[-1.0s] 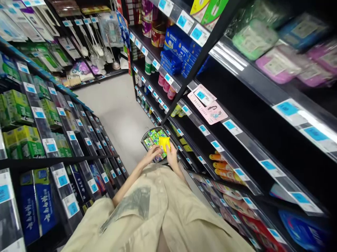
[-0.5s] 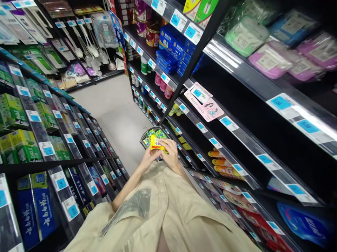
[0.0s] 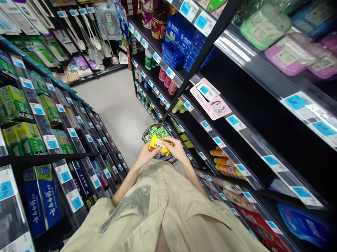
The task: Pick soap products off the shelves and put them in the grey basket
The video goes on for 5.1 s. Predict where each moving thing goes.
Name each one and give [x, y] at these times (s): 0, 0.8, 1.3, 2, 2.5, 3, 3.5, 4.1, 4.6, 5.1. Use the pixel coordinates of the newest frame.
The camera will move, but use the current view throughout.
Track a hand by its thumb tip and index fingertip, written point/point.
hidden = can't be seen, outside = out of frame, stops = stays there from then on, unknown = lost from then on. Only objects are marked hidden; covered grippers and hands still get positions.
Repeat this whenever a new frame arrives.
yellow soap packet: [159, 146] [158, 141] [158, 142] [159, 142] [160, 142] [161, 141] [148, 140] [155, 145] stops
left hand: [161, 148]/[158, 143] [156, 140]/[156, 137] [155, 139]/[154, 137] [157, 139]/[156, 137] [158, 140]/[157, 138] [165, 146]/[162, 137] [152, 140]/[162, 138] [154, 148]/[169, 142] stops
right hand: [162, 142]/[161, 139] [160, 143]/[161, 141] [158, 145]/[162, 142] [163, 142]/[163, 141] [164, 143]/[164, 142] [165, 142]/[166, 141] [162, 145]/[164, 145] [161, 146]/[162, 148] [164, 145]/[163, 146] [165, 145]/[161, 148]

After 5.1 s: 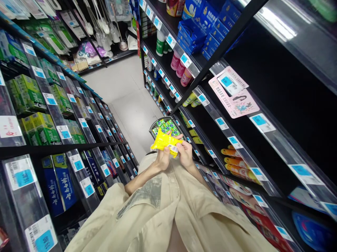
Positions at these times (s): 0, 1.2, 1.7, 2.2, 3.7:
yellow soap packet: [167, 143] [166, 145] [171, 148] [169, 146] [235, 154]
left hand: [166, 148]/[179, 138] [171, 148]/[172, 137] [166, 148]/[170, 135] [166, 150]/[168, 137] unknown
right hand: [176, 144]/[171, 146] [171, 142]/[170, 149] [172, 145]/[167, 140] [173, 140]/[170, 141] [234, 163]/[237, 161]

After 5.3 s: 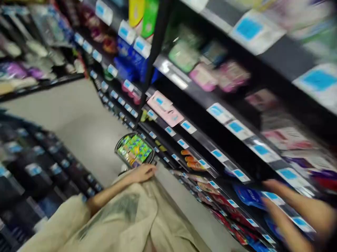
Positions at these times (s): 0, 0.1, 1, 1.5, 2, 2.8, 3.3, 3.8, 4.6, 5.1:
yellow soap packet: [135, 150] [135, 150] [135, 150] [135, 150] [135, 150] hidden hidden [149, 157] [145, 158] [145, 158]
left hand: [155, 175]/[157, 175] [154, 175]/[157, 175] [125, 188]/[122, 188] [128, 174]/[129, 174] [122, 173]/[122, 174] [127, 173]/[128, 173] unknown

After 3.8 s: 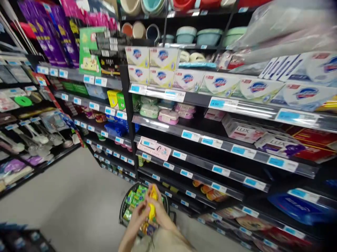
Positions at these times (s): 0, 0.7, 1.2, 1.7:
yellow soap packet: [153, 203] [147, 205] [146, 205] [143, 211]
right hand: [147, 197]/[150, 183] [151, 191]/[147, 182] [151, 190]/[145, 186] [139, 201]/[138, 202]

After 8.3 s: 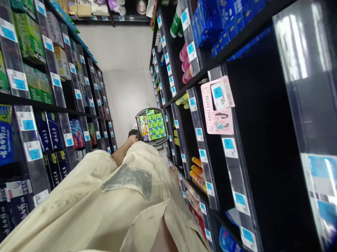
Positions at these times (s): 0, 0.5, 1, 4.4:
left hand: [140, 139]/[138, 138] [135, 133]/[134, 132] [132, 132]/[134, 132] [120, 155]/[145, 140]

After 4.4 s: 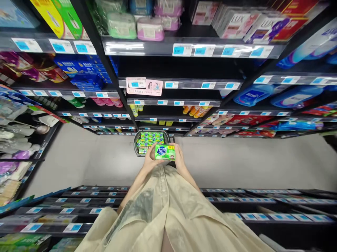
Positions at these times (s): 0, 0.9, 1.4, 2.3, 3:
green laundry soap pack: [165, 152] [170, 160] [178, 166] [165, 152] [161, 146]
left hand: [165, 162]/[159, 142] [168, 170]/[173, 160] [169, 178]/[182, 180] [160, 153]/[156, 146] [154, 146]/[151, 145]
right hand: [176, 146]/[170, 146] [175, 144]/[167, 147] [180, 145]/[172, 150] [167, 150]/[162, 155] [162, 152]/[166, 143]

